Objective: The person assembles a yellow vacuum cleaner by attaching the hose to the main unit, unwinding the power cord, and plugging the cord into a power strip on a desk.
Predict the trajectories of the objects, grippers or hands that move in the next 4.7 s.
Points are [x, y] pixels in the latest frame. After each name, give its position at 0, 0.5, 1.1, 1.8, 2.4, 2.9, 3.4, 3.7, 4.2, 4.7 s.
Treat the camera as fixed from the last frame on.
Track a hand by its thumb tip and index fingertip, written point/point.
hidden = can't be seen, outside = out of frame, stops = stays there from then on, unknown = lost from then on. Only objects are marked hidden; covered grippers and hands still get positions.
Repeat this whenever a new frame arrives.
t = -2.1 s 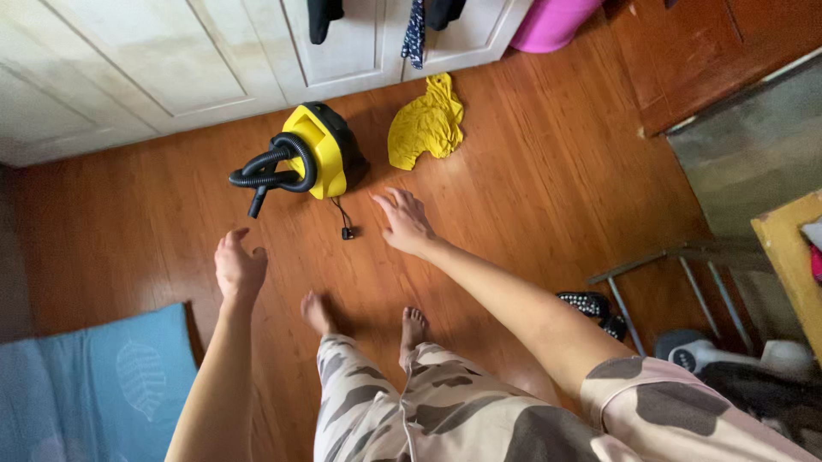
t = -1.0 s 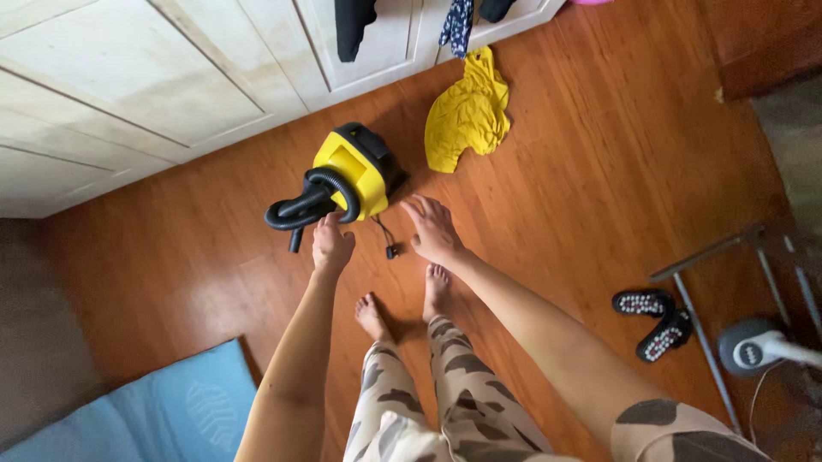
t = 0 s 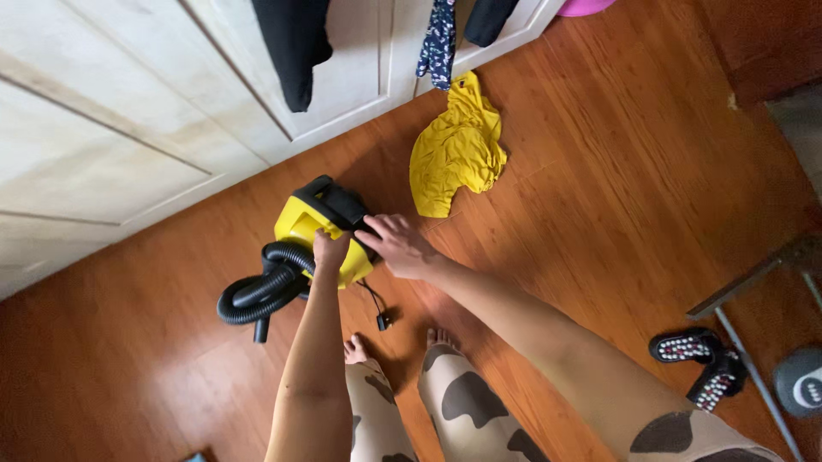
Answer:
yellow and black vacuum cleaner: [324, 228] [328, 238] [363, 300] [436, 375] [533, 444] outside outside outside [585, 451] [583, 429]
black ribbed vacuum hose: [266, 285] [271, 291] [282, 293] [427, 329] [569, 410] outside outside outside outside outside
black power cord with plug: [379, 308] [379, 308] hidden hidden hidden hidden hidden outside outside outside
left hand: [350, 231]/[323, 227] [335, 214]/[333, 232] [378, 304]/[351, 300] [462, 417]/[444, 379] outside outside outside outside outside/[619, 459] [650, 459]/[615, 444]
right hand: [392, 252]/[359, 231] [392, 264]/[368, 238] [418, 329]/[389, 302] [482, 402]/[461, 386] outside outside outside outside [617, 432]/[604, 425] [625, 414]/[613, 410]

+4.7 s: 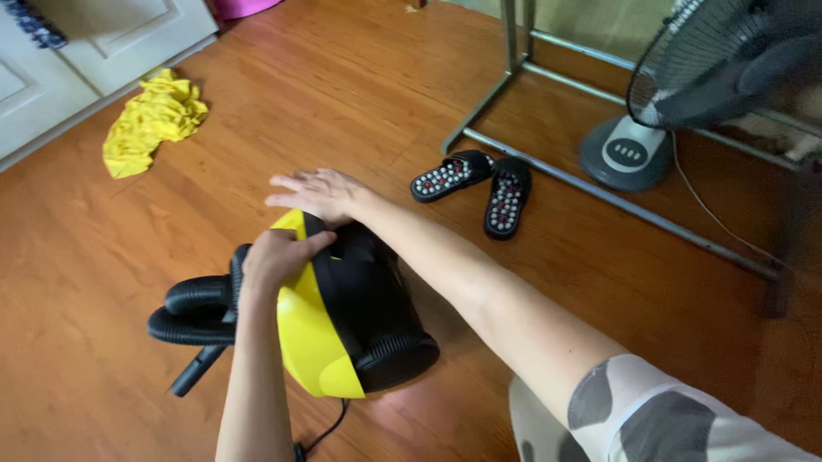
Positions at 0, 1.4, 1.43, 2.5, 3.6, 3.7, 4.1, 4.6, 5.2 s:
yellow and black vacuum cleaner: [344, 305] [351, 303] [351, 300] [344, 276] [322, 268] [323, 263] [336, 271] [345, 236] [342, 227]
black ribbed vacuum hose: [203, 314] [228, 348] [228, 346] [238, 339] [229, 345] [234, 342] [248, 320] [270, 237] [266, 193]
left hand: [331, 238]/[299, 252] [328, 206]/[308, 237] [326, 202]/[307, 235] [333, 285]/[283, 279] [335, 287]/[285, 264] [338, 286]/[289, 265] [379, 248]/[334, 230] [405, 182]/[388, 158] [386, 222]/[374, 195]
right hand: [297, 208]/[270, 203] [331, 320]/[348, 258] [333, 319]/[348, 259] [350, 307]/[383, 252] [368, 275]/[397, 230] [368, 267]/[398, 228] [379, 238]/[391, 218] [414, 222]/[421, 198] [404, 212]/[419, 200]

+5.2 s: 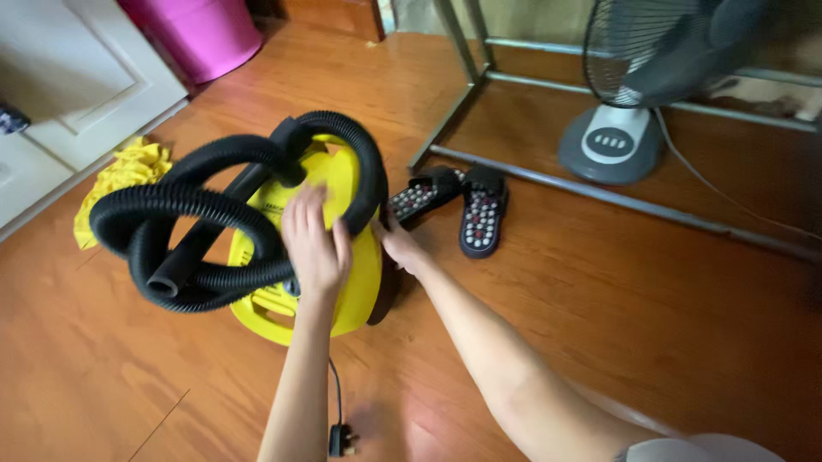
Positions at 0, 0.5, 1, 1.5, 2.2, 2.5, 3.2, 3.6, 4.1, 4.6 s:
yellow and black vacuum cleaner: [311, 241] [303, 229] [307, 230] [305, 246] [254, 297] [255, 297] [255, 291] [246, 288] [252, 287] [262, 299]
black ribbed vacuum hose: [225, 212] [212, 193] [217, 195] [220, 195] [161, 211] [156, 220] [139, 216] [149, 211] [138, 204] [149, 212]
black power cord with plug: [338, 408] [338, 408] [338, 408] [338, 408] [338, 408] [338, 408] [338, 408] [359, 329] [396, 332] [435, 335]
left hand: [339, 225]/[323, 197] [301, 307]/[258, 289] [291, 326]/[290, 301] [341, 330]/[314, 314] [336, 291]/[308, 313] [309, 279]/[304, 286] [298, 290]/[294, 293] [314, 292]/[280, 293] [316, 291]/[284, 289] [317, 294]/[296, 273]
right hand: [372, 218]/[392, 207] [362, 217]/[379, 202] [340, 263]/[356, 225] [320, 305]/[316, 251] [305, 255]/[294, 229] [299, 254]/[304, 226] [309, 255]/[333, 235] [330, 280]/[337, 267] [336, 261]/[343, 274] [404, 308]/[404, 321]

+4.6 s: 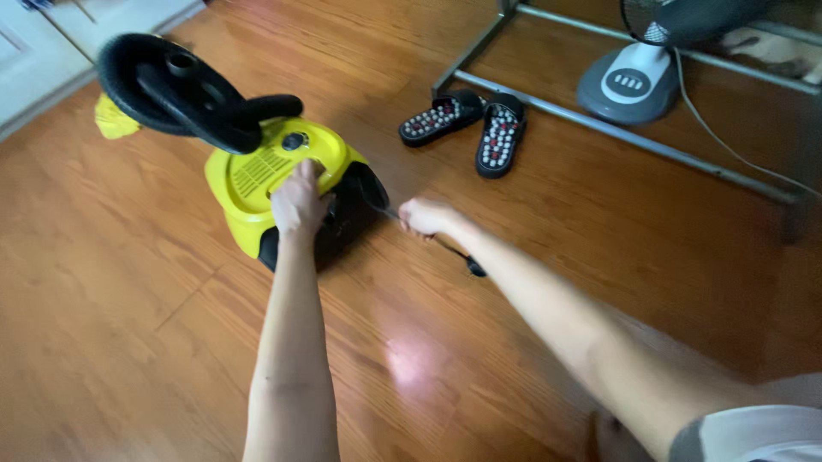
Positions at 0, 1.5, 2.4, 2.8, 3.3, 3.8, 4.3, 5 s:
yellow and black vacuum cleaner: [285, 190] [291, 208] [281, 203] [273, 197] [284, 207] [285, 191] stops
black ribbed vacuum hose: [186, 92] [178, 118] [167, 117] [183, 120] [166, 130] [189, 115] [185, 112] [178, 115]
black power cord with plug: [437, 240] [422, 257] [409, 251] [449, 230] [405, 278] [402, 269] [466, 194] [390, 244]
left hand: [335, 192]/[317, 170] [342, 191]/[314, 211] [345, 182]/[319, 205] [333, 179]/[305, 199] [344, 190]/[320, 202] [338, 186]/[310, 200] [336, 184]/[305, 197] [342, 193]/[314, 206]
right hand: [410, 218]/[409, 229] [373, 184]/[372, 182] [363, 195]/[360, 197] [407, 198]/[406, 206] [338, 188]/[347, 165] [344, 184]/[349, 171] [381, 225]/[381, 232] [345, 182]/[345, 179]

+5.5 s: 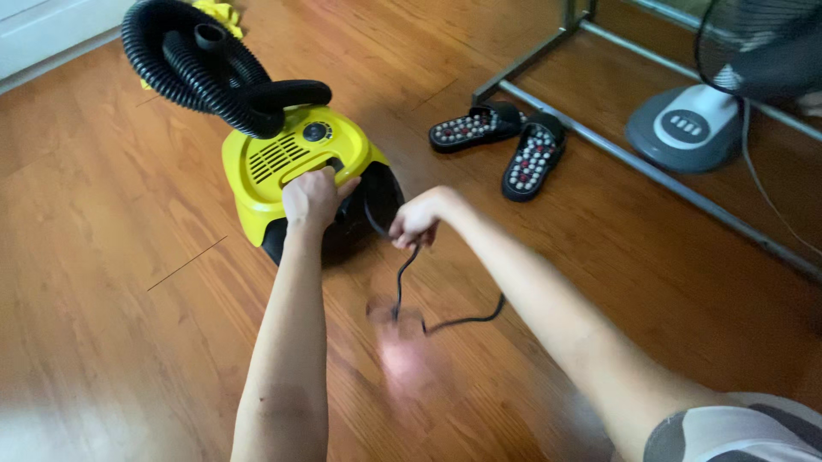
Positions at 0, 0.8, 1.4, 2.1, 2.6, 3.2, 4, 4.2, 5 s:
yellow and black vacuum cleaner: [306, 177] [304, 171] [293, 180] [301, 173] [318, 194] [321, 212] [284, 236] stops
black ribbed vacuum hose: [208, 67] [214, 67] [208, 79] [201, 67] [220, 84] [226, 107] [193, 118] [200, 115] [207, 137]
black power cord with plug: [405, 289] [399, 295] [405, 298] [405, 296] [406, 316] stops
left hand: [359, 180]/[329, 190] [364, 180]/[334, 189] [361, 178]/[332, 186] [352, 175]/[320, 187] [344, 191]/[338, 183] [317, 192]/[311, 201] [195, 125]/[194, 130] [207, 121]/[194, 132] [169, 134]/[197, 137]
right hand: [402, 244]/[409, 246] [377, 163]/[375, 157] [381, 174]/[375, 185] [401, 200]/[402, 202] [344, 184]/[326, 165] [345, 220]/[324, 201] [226, 157]/[207, 89] [226, 143]/[218, 97] [255, 204]/[249, 162]

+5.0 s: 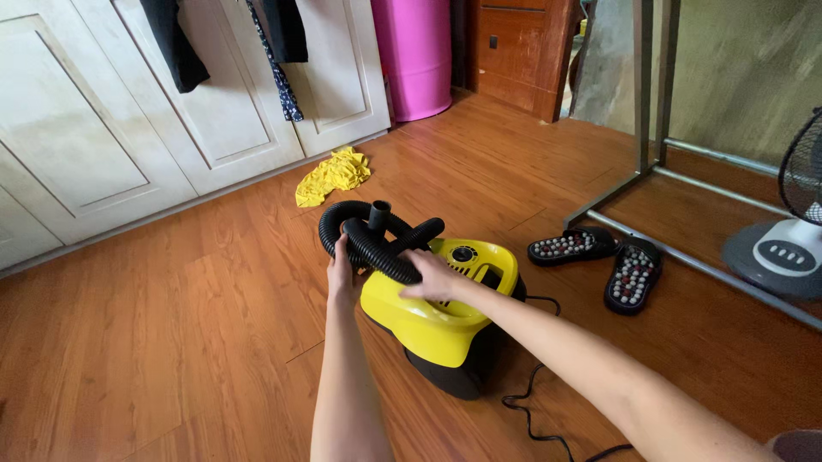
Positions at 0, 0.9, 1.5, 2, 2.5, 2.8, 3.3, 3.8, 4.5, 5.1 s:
black ribbed vacuum hose: [370, 240] [350, 237] [368, 219] [383, 221] [348, 266] [357, 259] [386, 240] [391, 255] [385, 238] [396, 256]
left hand: [341, 237]/[354, 241] [327, 237]/[334, 242] [405, 250]/[377, 231] [394, 249]/[374, 237] [318, 255]/[324, 265] [352, 264]/[344, 254] [381, 263]/[375, 258] [321, 316]/[311, 296] [385, 242]/[377, 246] [374, 343]/[386, 316]
right hand: [403, 294]/[401, 260] [365, 268]/[374, 242] [393, 232]/[400, 213] [398, 215]/[416, 193] [431, 259]/[427, 229] [383, 283]/[366, 246] [388, 254]/[392, 230] [415, 278]/[400, 256] [420, 290]/[409, 265] [415, 246]/[410, 251]

